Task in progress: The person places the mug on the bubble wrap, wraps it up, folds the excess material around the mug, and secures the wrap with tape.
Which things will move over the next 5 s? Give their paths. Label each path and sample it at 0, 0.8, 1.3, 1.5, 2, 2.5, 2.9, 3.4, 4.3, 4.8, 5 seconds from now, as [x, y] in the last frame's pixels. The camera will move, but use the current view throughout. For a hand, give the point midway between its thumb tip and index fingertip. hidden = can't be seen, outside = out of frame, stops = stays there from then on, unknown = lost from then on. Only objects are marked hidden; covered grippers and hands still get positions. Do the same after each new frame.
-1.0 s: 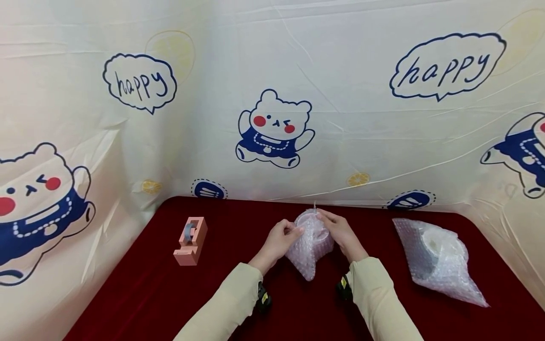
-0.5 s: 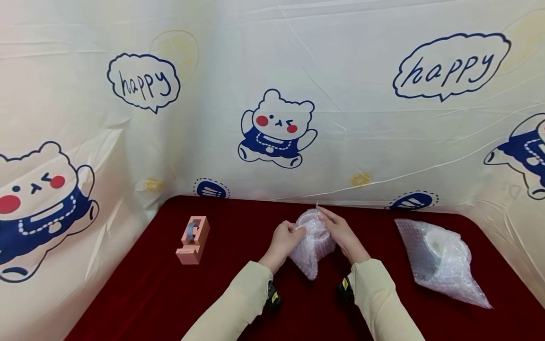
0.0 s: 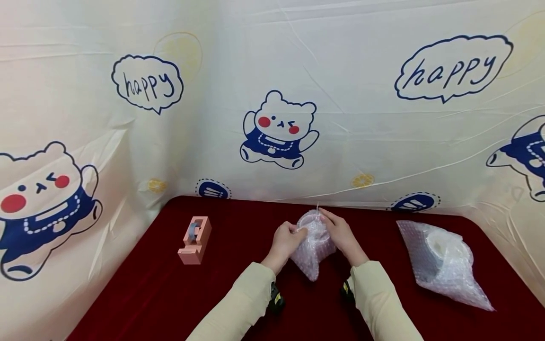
left hand: [296, 232] [295, 234] [295, 233] [295, 233] [293, 233] [293, 234] [291, 231] [244, 215] [173, 246] [176, 243] [177, 244]
right hand: [313, 212] [306, 219] stops

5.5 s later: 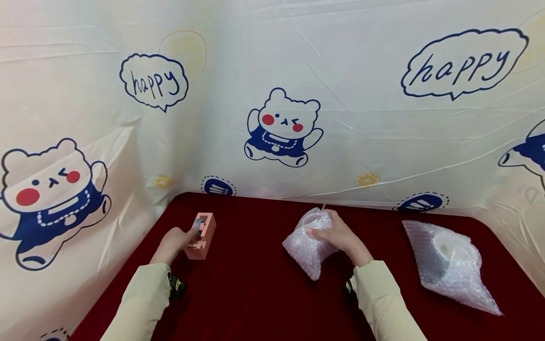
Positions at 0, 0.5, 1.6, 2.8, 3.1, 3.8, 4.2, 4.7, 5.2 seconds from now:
strip of clear tape: hidden hidden hidden [185, 239] [184, 242] [184, 253] stops
left hand: [184, 239] [183, 237] [181, 236] [170, 240] [171, 247] [165, 264] [171, 263] [162, 266] [163, 263]

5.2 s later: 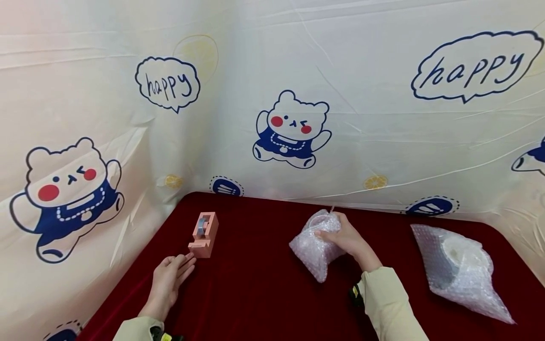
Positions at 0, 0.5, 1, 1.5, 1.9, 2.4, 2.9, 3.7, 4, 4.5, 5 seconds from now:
strip of clear tape: [191, 253] [191, 252] [191, 252] [196, 265] [236, 254] [285, 230] [303, 225] [318, 226] [322, 224] [323, 224] [327, 224]
left hand: [173, 260] [177, 256] [174, 259] [182, 271] [223, 256] [277, 241] [296, 234] [311, 234] stops

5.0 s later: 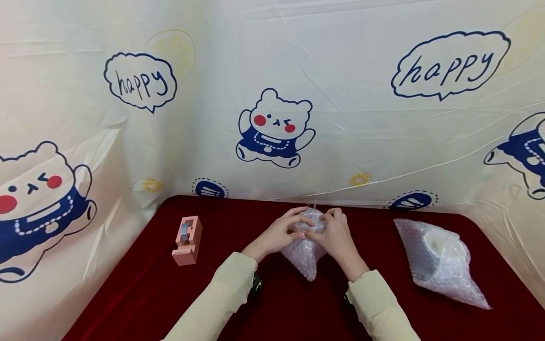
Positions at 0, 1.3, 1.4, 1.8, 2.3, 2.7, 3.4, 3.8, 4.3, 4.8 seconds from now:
right hand: [306, 227] [310, 212] [311, 211] [317, 209] [320, 210] [322, 210] [318, 214] stops

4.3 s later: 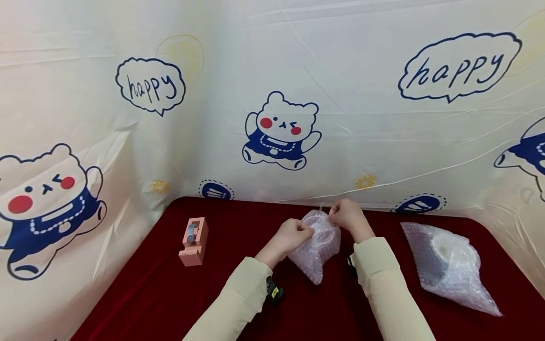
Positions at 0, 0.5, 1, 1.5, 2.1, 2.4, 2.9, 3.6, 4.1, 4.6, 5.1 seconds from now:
strip of clear tape: [323, 223] [321, 223] [317, 232] [313, 235] [313, 236] [312, 237] [310, 238] hidden hidden hidden hidden
left hand: [304, 237] [305, 235] [304, 235] [303, 234] [300, 237] [296, 240] [293, 238] [293, 237] [309, 226] stops
right hand: [325, 219] [321, 219] [318, 226] stops

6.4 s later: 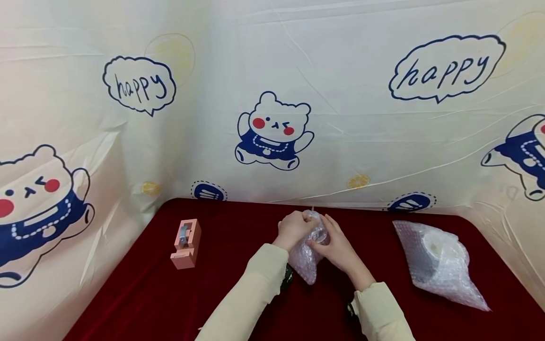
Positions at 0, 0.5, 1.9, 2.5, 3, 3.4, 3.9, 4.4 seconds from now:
mug wrapped in bubble wrap: [307, 246] [305, 246] [304, 246] [305, 244] [306, 245] [307, 243] [333, 237] [368, 242]
left hand: [308, 223] [305, 229] [291, 225] [286, 218] [292, 222] [292, 219] [313, 213] [342, 219]
right hand: [307, 228] [307, 228] [312, 228] [317, 238] [316, 238] [317, 235] [343, 225] unknown

